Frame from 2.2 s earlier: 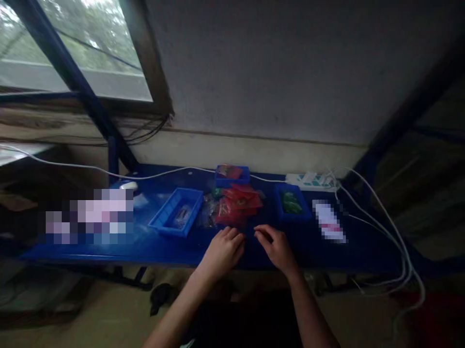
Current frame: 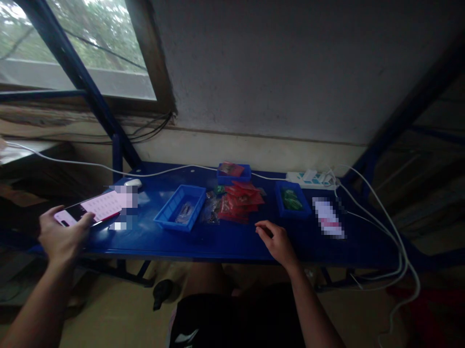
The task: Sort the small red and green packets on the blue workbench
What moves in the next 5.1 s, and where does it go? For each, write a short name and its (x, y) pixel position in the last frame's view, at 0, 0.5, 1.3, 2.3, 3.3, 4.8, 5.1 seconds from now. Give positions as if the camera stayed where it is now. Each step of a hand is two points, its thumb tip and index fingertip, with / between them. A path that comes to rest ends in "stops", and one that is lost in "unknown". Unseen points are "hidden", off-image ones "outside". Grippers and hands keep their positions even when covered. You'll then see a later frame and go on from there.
red packet with small parts: (232, 208) (232, 208) (236, 206) (244, 207) (250, 219) (253, 224) (255, 225)
right hand: (258, 227)/(254, 227) (258, 227)/(254, 227) (258, 226)/(254, 226) (258, 225)/(255, 221) (258, 225)/(256, 225) (268, 222)/(261, 217) (263, 225)/(260, 224)

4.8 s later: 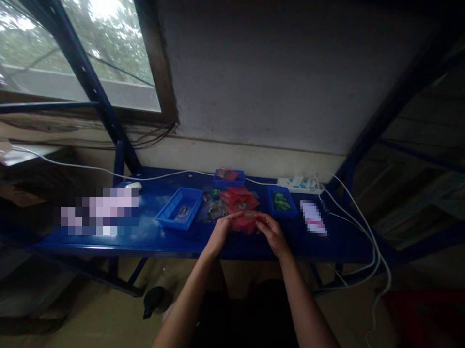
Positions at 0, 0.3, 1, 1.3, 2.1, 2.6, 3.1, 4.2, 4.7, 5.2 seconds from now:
red packet with small parts: (246, 222) (247, 224) (251, 223) (252, 224) (251, 228) stops
left hand: (235, 217)/(244, 214) (244, 221)/(239, 207) (247, 225)/(252, 223) (245, 221)/(243, 216) (129, 232)/(127, 228) (82, 209)/(78, 209) (89, 210)/(83, 208) (86, 210)/(83, 208) (83, 212)/(83, 207) unknown

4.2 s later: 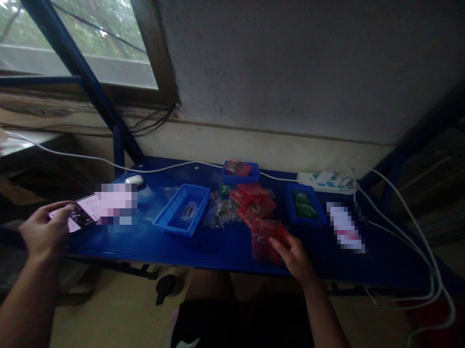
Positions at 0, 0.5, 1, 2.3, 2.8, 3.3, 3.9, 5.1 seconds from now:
red packet with small parts: (268, 241) (268, 241) (268, 241) (267, 240) (267, 233) (267, 221) (270, 230) (265, 235)
right hand: (270, 238)/(264, 232) (270, 237)/(264, 232) (270, 237)/(265, 231) (274, 230)/(267, 228) (280, 236)/(269, 226) (268, 233)/(267, 225) (275, 232)/(269, 225) (272, 228)/(271, 228)

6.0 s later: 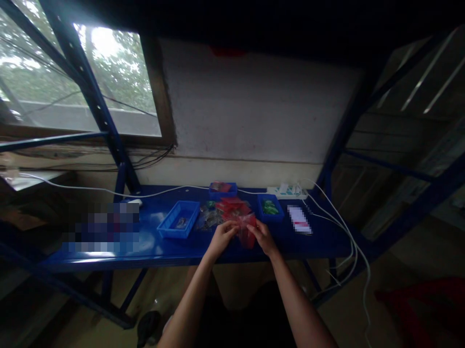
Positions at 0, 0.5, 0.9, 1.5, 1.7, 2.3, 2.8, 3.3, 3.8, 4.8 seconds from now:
red packet with small parts: (246, 231) (240, 228) (228, 180) (227, 190) stops
red packet with small parts: hidden hidden (236, 216) (236, 216) (236, 216) (236, 212) (242, 226) (238, 227) (238, 222) (240, 219)
left hand: (240, 227)/(240, 227) (230, 221)/(231, 223) (225, 229)/(228, 233) (226, 227)/(230, 229) (226, 228)/(230, 230) (227, 229)/(230, 229) (234, 222)/(239, 233) (235, 224)/(236, 229) (238, 227)/(237, 228) (237, 228)/(237, 224)
right hand: (247, 225)/(244, 224) (249, 222)/(246, 223) (234, 183)/(231, 182) (235, 208)/(232, 207) (241, 204)/(236, 205) (240, 202)/(240, 205) (250, 216)/(247, 219) (242, 226)/(243, 222) (239, 229)/(240, 224) (247, 221)/(245, 224)

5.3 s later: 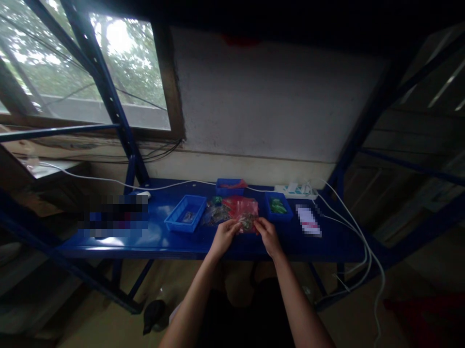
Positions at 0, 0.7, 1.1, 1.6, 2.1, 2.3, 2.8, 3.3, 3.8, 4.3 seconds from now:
red packet with small parts: (247, 217) (247, 217) (248, 217) (249, 215) (249, 224) (246, 224) (247, 228) (248, 227) (249, 222) (251, 222)
left hand: (244, 222)/(243, 227) (243, 222)/(244, 223) (244, 222)/(242, 223) (242, 223)/(243, 222) (239, 220)/(239, 219) (240, 218)/(240, 224) (245, 222)/(242, 227) (242, 221)/(241, 230) (244, 224)/(248, 222) (243, 223)/(242, 215)

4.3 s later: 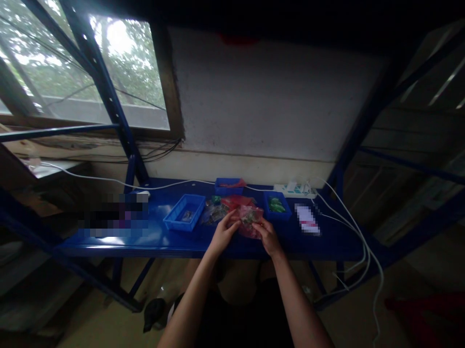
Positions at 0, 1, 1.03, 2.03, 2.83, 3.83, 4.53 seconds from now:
red packet with small parts: (250, 221) (247, 221) (247, 221) (231, 182) stops
red packet with small parts: (241, 208) (241, 208) (241, 208) (241, 208) (243, 210) (245, 218) (245, 217)
left hand: (241, 222)/(241, 214) (242, 222)/(241, 223) (242, 222)/(241, 223) (226, 181)/(227, 180) (236, 203)/(237, 204) (239, 222)/(238, 228) (238, 220)/(237, 230)

